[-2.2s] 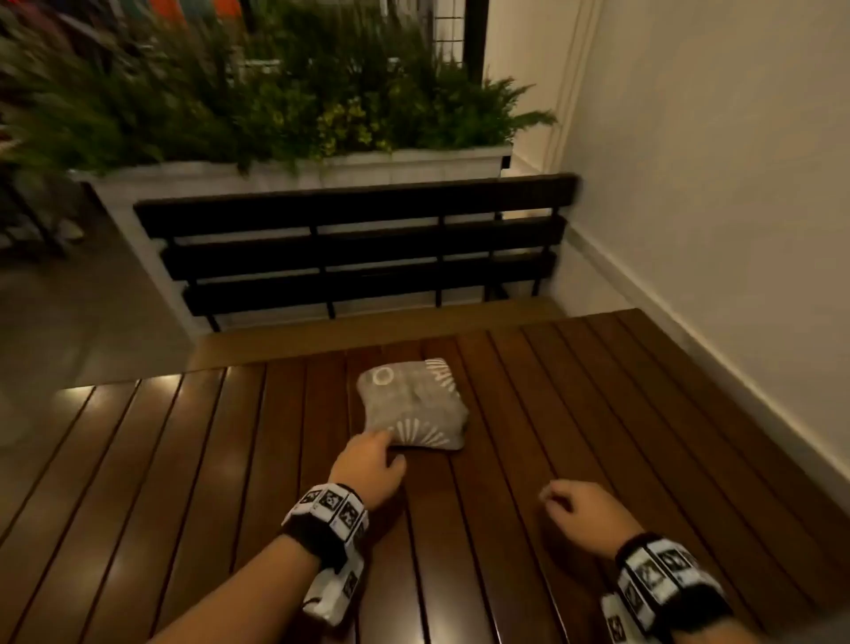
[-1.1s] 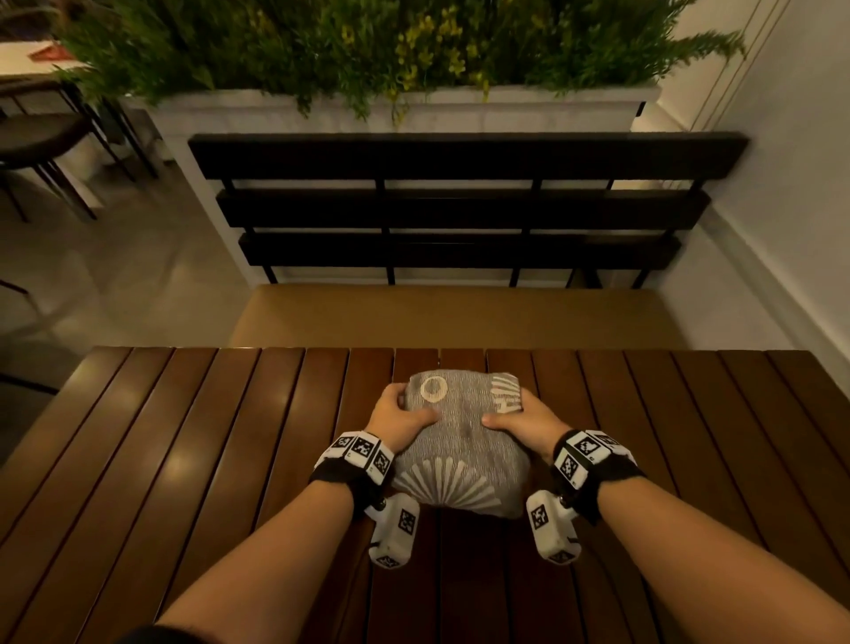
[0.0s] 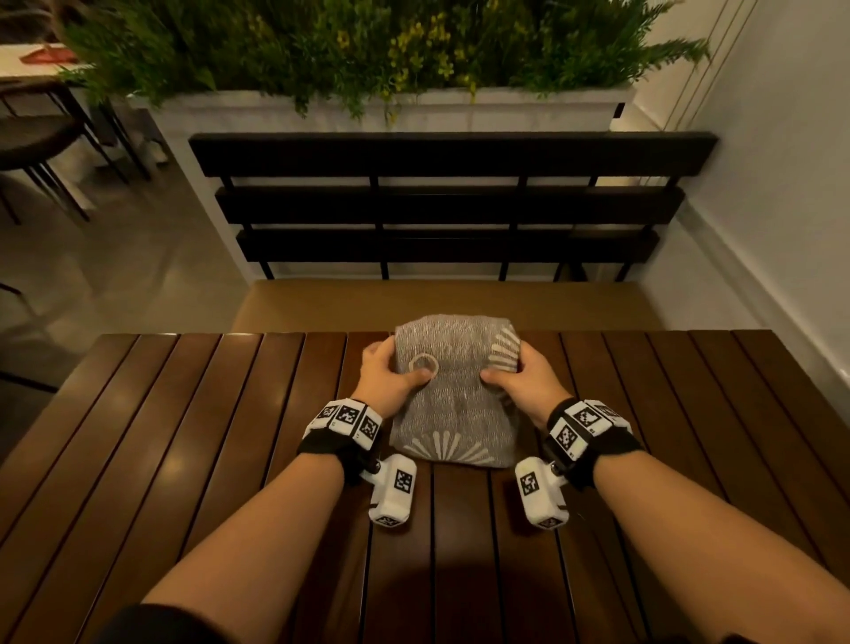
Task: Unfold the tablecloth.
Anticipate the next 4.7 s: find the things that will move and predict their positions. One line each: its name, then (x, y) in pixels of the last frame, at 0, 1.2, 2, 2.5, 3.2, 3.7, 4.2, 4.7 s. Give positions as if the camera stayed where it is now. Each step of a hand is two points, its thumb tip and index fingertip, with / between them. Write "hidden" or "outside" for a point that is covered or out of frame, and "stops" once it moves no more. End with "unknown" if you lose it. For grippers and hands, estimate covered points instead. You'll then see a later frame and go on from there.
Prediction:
gray patterned tablecloth: (456, 390) (450, 519) (452, 498) (457, 502) (443, 526) (442, 526) (449, 482) (466, 492)
left hand: (433, 372)/(419, 342) (445, 509)/(406, 416) (425, 383)/(429, 402) (448, 429)/(419, 423) (436, 511)/(405, 482) (397, 552)/(389, 520) (384, 483)/(401, 426) (360, 447)/(323, 453)
right hand: (481, 374)/(487, 345) (475, 518)/(497, 487) (467, 380)/(457, 398) (471, 428)/(505, 390) (484, 482)/(494, 401) (451, 458)/(421, 440) (505, 496)/(499, 410) (549, 448)/(617, 399)

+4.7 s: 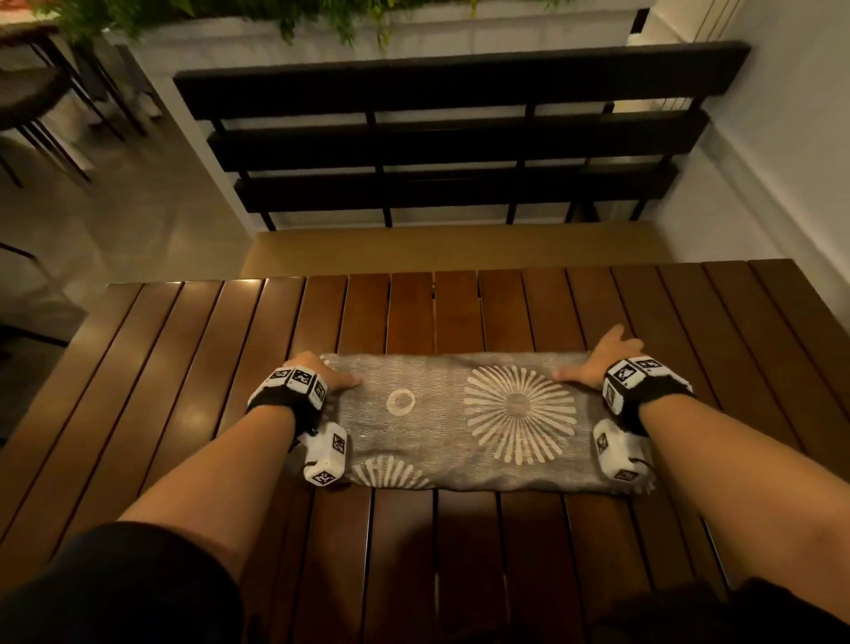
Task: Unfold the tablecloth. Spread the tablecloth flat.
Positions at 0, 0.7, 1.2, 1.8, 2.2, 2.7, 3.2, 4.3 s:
gray patterned tablecloth: (467, 421) (466, 449) (469, 434) (466, 360) (477, 370) (478, 372) (481, 395) (476, 401)
left hand: (362, 380)/(327, 387) (362, 386)/(337, 391) (337, 396)/(327, 396) (270, 248)/(281, 243) (370, 389)/(316, 389) (328, 398)/(320, 397) (361, 464)/(351, 433) (417, 511)/(414, 446)
right hand: (550, 378)/(621, 330) (583, 404)/(596, 387) (593, 398)/(596, 385) (666, 273)/(657, 256) (608, 368)/(644, 375) (616, 395)/(616, 392) (637, 481)/(614, 432) (607, 398)/(609, 369)

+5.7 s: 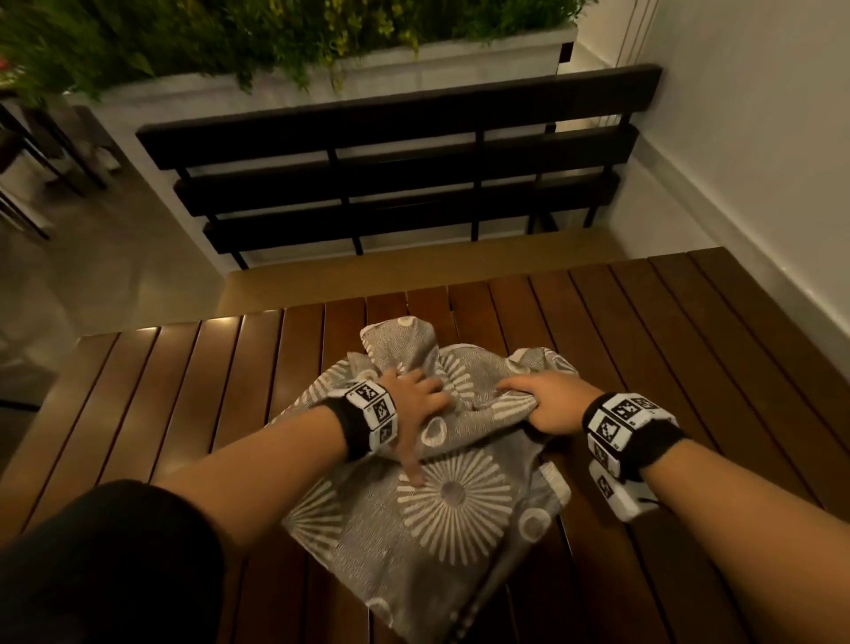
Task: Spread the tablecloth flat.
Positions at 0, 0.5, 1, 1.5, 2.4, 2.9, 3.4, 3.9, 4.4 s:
gray patterned tablecloth: (432, 471) (424, 461) (423, 444) (457, 303) (471, 412) (476, 424) (504, 512) (500, 518) (503, 524)
left hand: (416, 478)/(459, 399) (402, 419)/(424, 386) (408, 339)/(406, 328) (386, 381)/(412, 360) (382, 436)/(338, 409) (422, 499)/(430, 481) outside outside/(440, 548) outside/(470, 581)
right hand: (520, 413)/(490, 390) (500, 459)/(502, 374) (503, 347)/(499, 330) (559, 382)/(524, 319) (565, 458)/(615, 397) (603, 446)/(577, 437) (630, 580)/(620, 599) (585, 615)/(568, 513) outside/(552, 581)

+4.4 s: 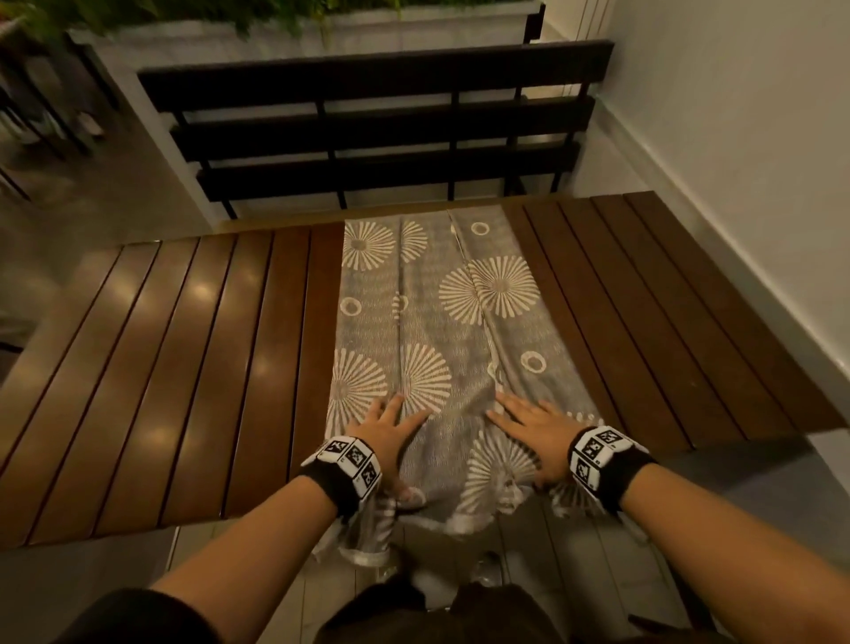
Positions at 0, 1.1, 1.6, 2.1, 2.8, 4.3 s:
gray patterned tablecloth: (452, 365) (450, 352) (441, 333) (454, 293) (458, 289) (554, 295)
left hand: (408, 499)/(425, 410) (416, 436)/(421, 419) (440, 406)/(429, 408) (473, 258)/(473, 262) (482, 249)/(480, 247) (549, 282)/(545, 259)
right hand: (529, 483)/(487, 406) (520, 422)/(521, 418) (501, 400)/(506, 409) (494, 395)/(504, 377) (493, 355)/(507, 362) (615, 315)/(611, 316)

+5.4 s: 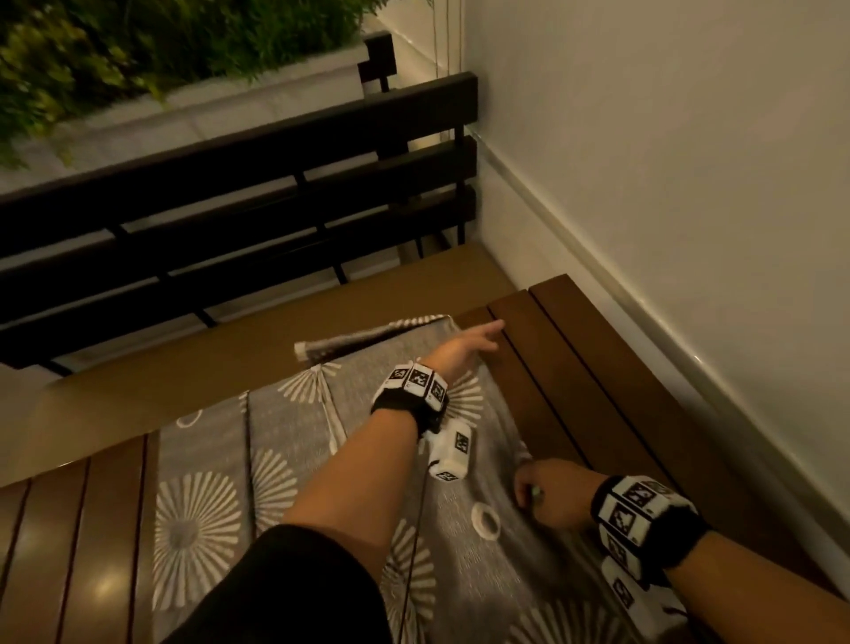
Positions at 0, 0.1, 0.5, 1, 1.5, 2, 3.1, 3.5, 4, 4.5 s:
gray patterned tablecloth: (379, 498) (379, 500) (392, 508) (399, 520) (401, 521) (401, 521) (401, 521) (401, 521) (433, 534) (374, 535)
left hand: (493, 349)/(502, 326) (477, 352)/(482, 334) (382, 428)/(358, 398) (357, 495)/(322, 446) (360, 494)/(334, 431) (359, 493)/(335, 431) outside/(458, 587) outside/(371, 604) outside outside
right hand: (538, 508)/(522, 509) (543, 503)/(534, 508) (560, 503)/(572, 513) (477, 394)/(461, 386) (480, 322)/(486, 306) (474, 365)/(470, 332) outside outside (284, 535)/(276, 519) (193, 451)/(200, 446)

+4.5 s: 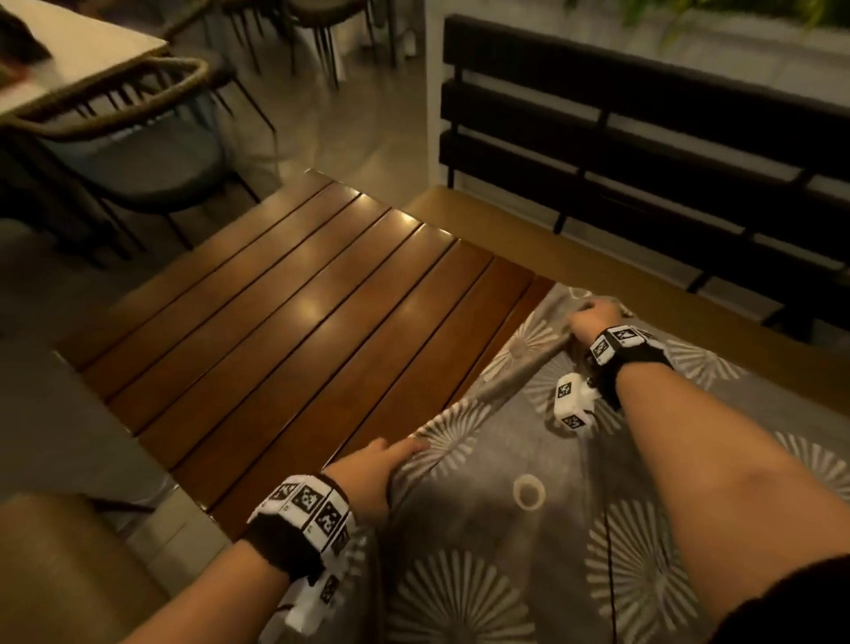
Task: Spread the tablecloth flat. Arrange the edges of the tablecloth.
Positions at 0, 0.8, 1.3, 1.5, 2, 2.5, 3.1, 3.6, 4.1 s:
gray patterned tablecloth: (571, 491) (451, 436) (452, 444) (450, 440) (456, 421) (484, 438) (502, 452) (505, 474) (488, 445)
left hand: (399, 508)/(429, 445) (260, 432)/(294, 391) (222, 502)/(254, 452) (253, 524)/(289, 466) (292, 420)/(298, 402) (354, 374)/(376, 333) (497, 573)/(514, 503) (509, 594)/(510, 539) (317, 482)/(359, 452)
right hand: (578, 315)/(575, 315) (399, 271)/(389, 254) (361, 312)/(376, 291) (340, 335)/(355, 294) (418, 328)/(463, 294) (499, 341)/(528, 321) (571, 422)/(607, 402) (594, 427)/(607, 433) (532, 337)/(546, 311)

